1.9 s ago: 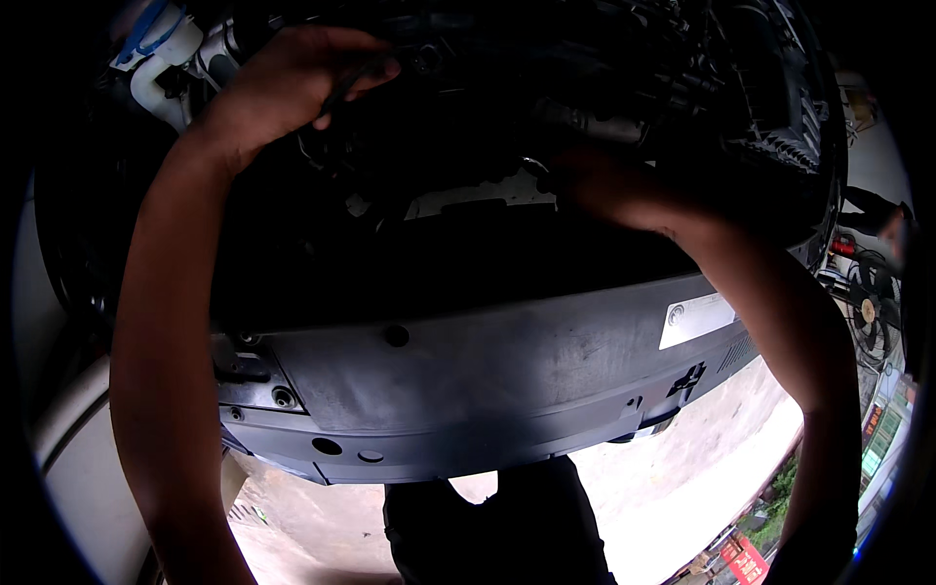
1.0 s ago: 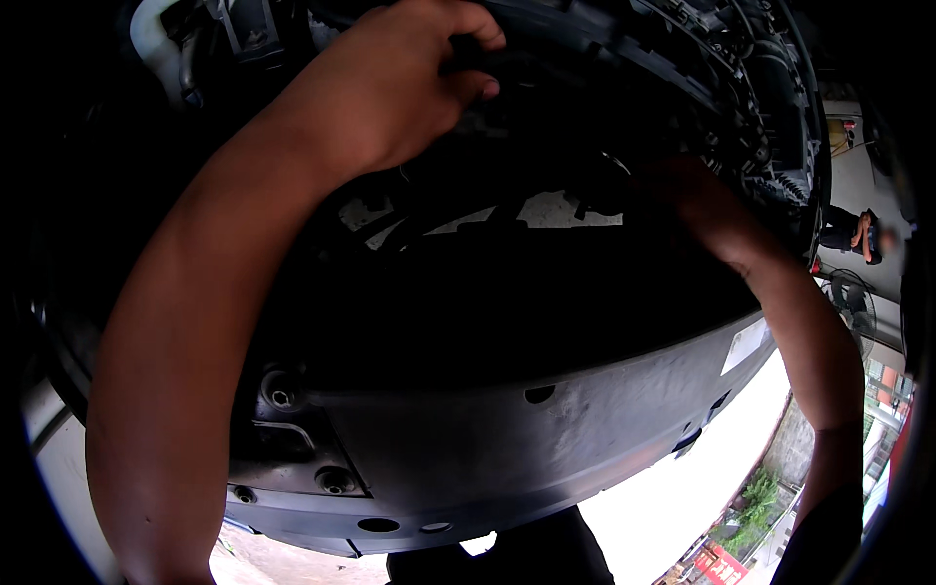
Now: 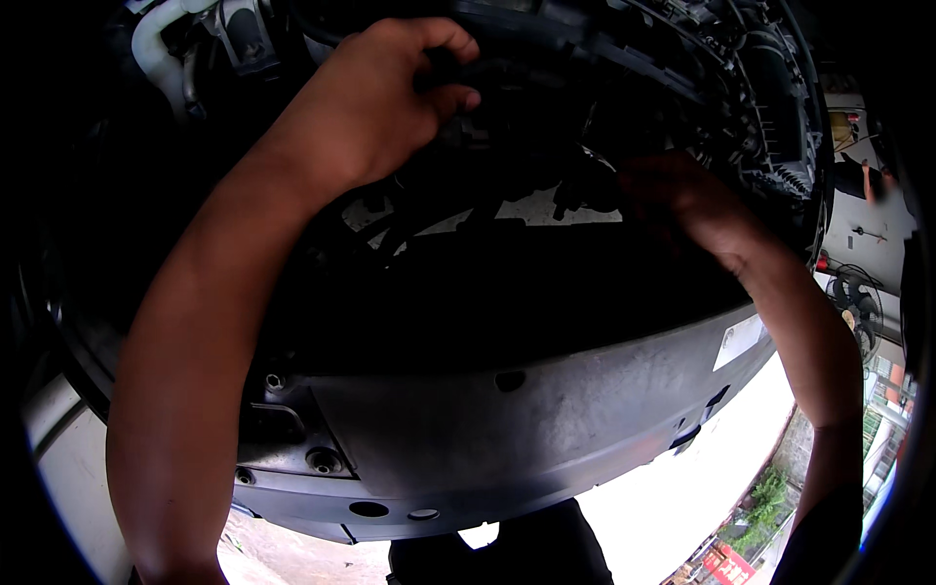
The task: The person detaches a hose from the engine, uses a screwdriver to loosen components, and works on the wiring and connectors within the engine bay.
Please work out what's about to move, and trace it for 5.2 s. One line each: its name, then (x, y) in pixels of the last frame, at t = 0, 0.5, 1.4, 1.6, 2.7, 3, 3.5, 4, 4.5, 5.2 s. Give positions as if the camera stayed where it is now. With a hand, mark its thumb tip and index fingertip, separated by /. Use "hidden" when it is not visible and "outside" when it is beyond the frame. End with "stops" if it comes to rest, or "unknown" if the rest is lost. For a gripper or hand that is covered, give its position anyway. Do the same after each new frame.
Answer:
ratchet wrench with dark green handle: (616, 171) hidden hidden hidden hidden hidden (629, 225) (636, 209) (643, 199) (627, 219)
thin black rubber hose: (442, 67) (459, 77) (491, 97) stops
left hand: (463, 94)/(469, 63) (640, 211)/(634, 196) (590, 158)/(582, 177) (591, 155)/(569, 175) (582, 133)/(568, 153) (588, 137)/(577, 159) (583, 130)/(590, 146) (564, 132)/(570, 143) (568, 141)/(580, 159) (573, 126)/(584, 143)
right hand: (621, 178)/(618, 201) (617, 184)/(616, 206) (620, 189)/(604, 202) (621, 189)/(604, 196) (624, 202)/(596, 192) (647, 197)/(637, 185) (618, 207)/(617, 229) (630, 207)/(636, 252) (652, 212)/(658, 240) (631, 228)/(629, 249)

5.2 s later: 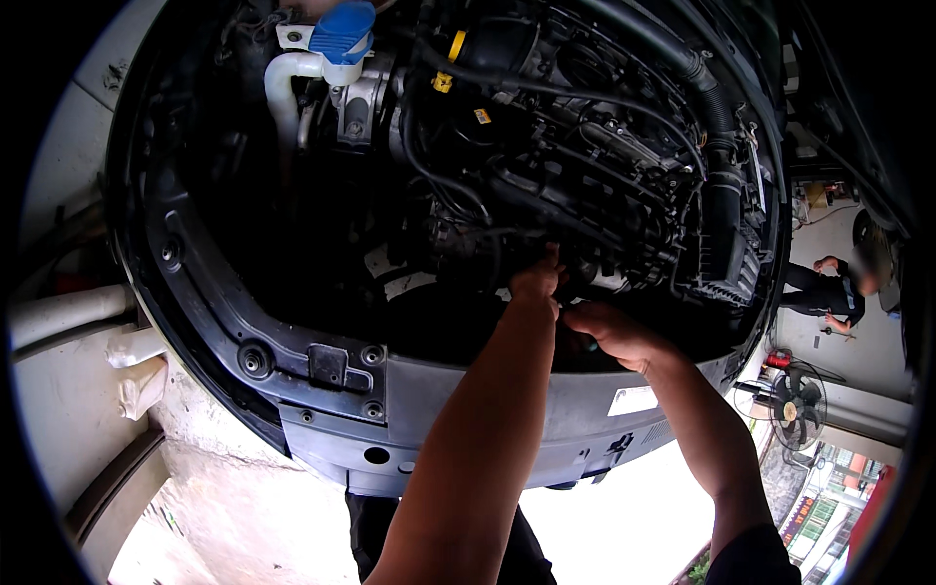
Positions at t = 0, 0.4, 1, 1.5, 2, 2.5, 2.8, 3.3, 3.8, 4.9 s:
ratchet wrench with dark green handle: (563, 312) (561, 304) (582, 297) (544, 311) (545, 316) (548, 308) (568, 310) (571, 308) (547, 299) (523, 295)
left hand: (547, 239)/(552, 252) (539, 242)/(549, 257) (537, 247)/(546, 263) (522, 259)/(538, 261) (527, 247)/(539, 258) (529, 244)/(543, 255) (524, 239)/(541, 254) (528, 234)/(557, 259) (536, 246)/(555, 261) (525, 230)/(553, 259)
right hand: (565, 318)/(561, 330) (570, 311)/(567, 320) (594, 300)/(600, 317) (549, 332)/(566, 357) (539, 346)/(561, 363) (541, 338)/(565, 358) (565, 326)/(580, 342) (571, 324)/(572, 336) (534, 325)/(533, 339) (537, 271)/(521, 272)

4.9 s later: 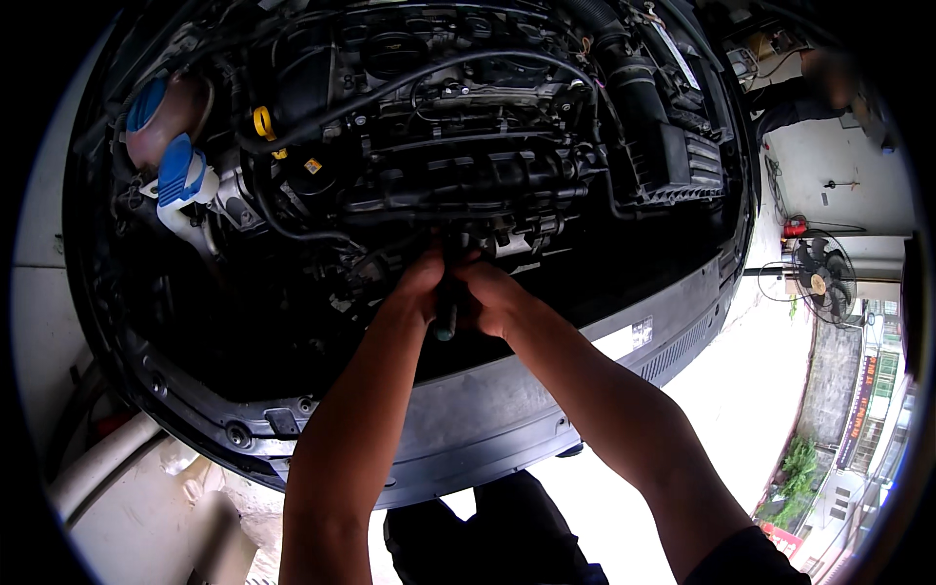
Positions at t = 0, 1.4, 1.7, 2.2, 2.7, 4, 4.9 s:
ratchet wrench with dark green handle: (449, 290) (503, 277) (506, 271) (487, 279) (487, 278) hidden (480, 282)
left hand: (431, 226)/(471, 240) (458, 238)/(480, 243) (458, 236)/(477, 243) (447, 244)/(465, 237) (438, 247)/(455, 241) (445, 212)/(470, 208) (455, 225)/(471, 229)
right hand: (453, 262)/(439, 268) (509, 274)/(505, 286) (511, 272)/(507, 280) (494, 285)/(497, 296) (490, 281)/(498, 297) (514, 290)/(512, 273) (481, 316)/(503, 312)

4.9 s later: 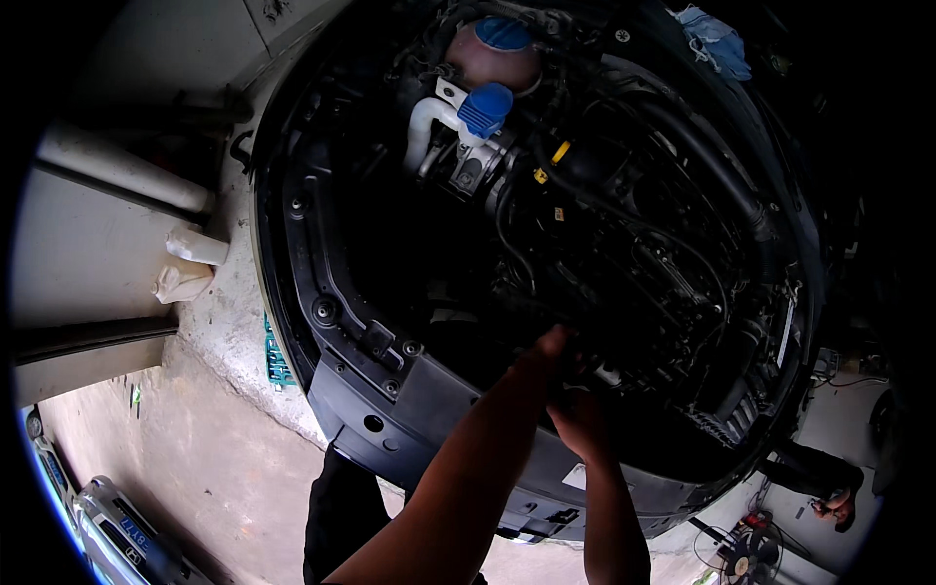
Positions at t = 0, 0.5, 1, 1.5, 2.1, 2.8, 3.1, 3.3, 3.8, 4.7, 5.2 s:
ratchet wrench with dark green handle: (567, 377) (538, 368) (574, 393) (571, 395) (578, 374) (585, 378) (581, 376) (564, 385) hidden hidden hidden
left hand: (574, 326)/(580, 338) (571, 324)/(569, 338) (556, 335)/(562, 351) (554, 344)/(558, 355) (564, 337)/(565, 331) (569, 344)/(572, 335) (565, 343)/(570, 337) (563, 341)/(565, 338) (535, 308)/(530, 300) unknown
right hand: (552, 398)/(560, 407) (518, 381)/(533, 405) (580, 413)/(585, 429) (577, 405)/(581, 403) (577, 392)/(583, 386) (583, 399)/(591, 388) (575, 397)/(582, 387) (551, 399)/(560, 395) (564, 389)/(565, 374) (517, 368)/(524, 357) (542, 355)/(541, 351)

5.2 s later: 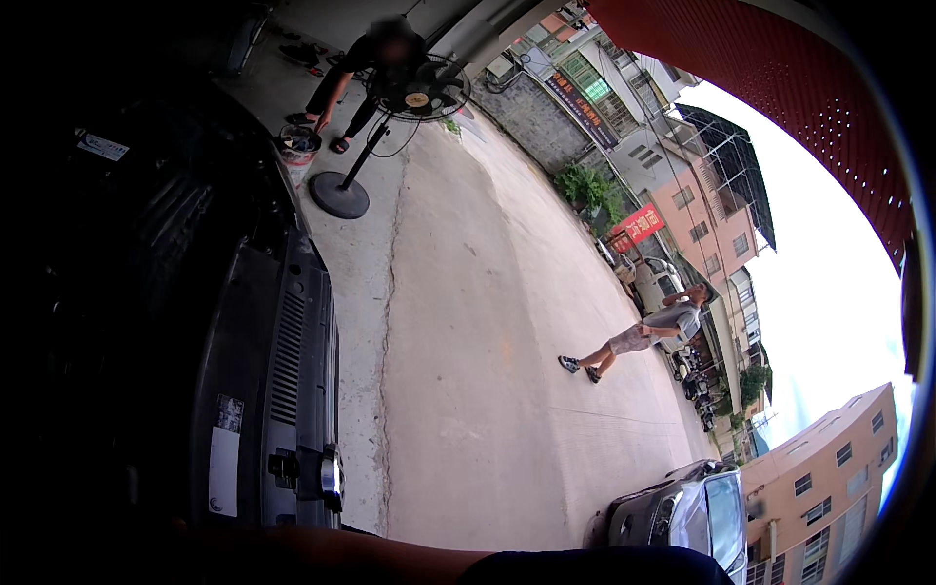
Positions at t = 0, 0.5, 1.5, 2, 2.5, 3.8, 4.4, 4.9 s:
ratchet wrench with dark green handle: hidden hidden hidden hidden hidden (163, 523) (156, 507) (148, 505)
right hand: (157, 546)/(156, 534) (143, 511)/(143, 494) (150, 513)/(140, 499) (169, 551)/(169, 535) (170, 584)/(166, 570) (175, 533)/(174, 514) (175, 501)/(170, 491) (166, 492)/(166, 485)

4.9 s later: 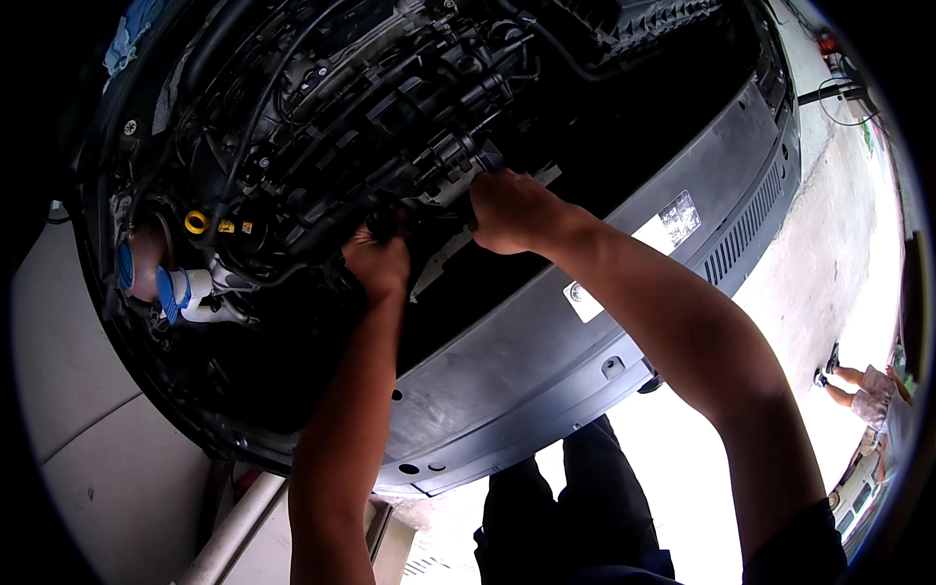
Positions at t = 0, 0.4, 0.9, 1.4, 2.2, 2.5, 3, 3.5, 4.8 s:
ratchet wrench with dark green handle: (446, 218) (431, 243) (430, 223) (432, 229) (451, 218) (412, 268) (460, 228) (450, 227) (487, 216)
left hand: (403, 211)/(401, 206) (391, 213)/(390, 212) (387, 213)/(384, 214) (391, 214)/(385, 212) (396, 210)/(403, 203) (396, 208)/(403, 204) (410, 216)/(406, 207) (405, 208)/(400, 209) (414, 211)/(425, 206)
right hand: (490, 224)/(494, 216) (444, 270)/(479, 274) (461, 261)/(471, 261) (455, 260)/(470, 253) (481, 227)/(486, 229) (413, 305)/(435, 313) (493, 235)/(484, 244) (492, 248)/(492, 242) (505, 226)/(501, 205)

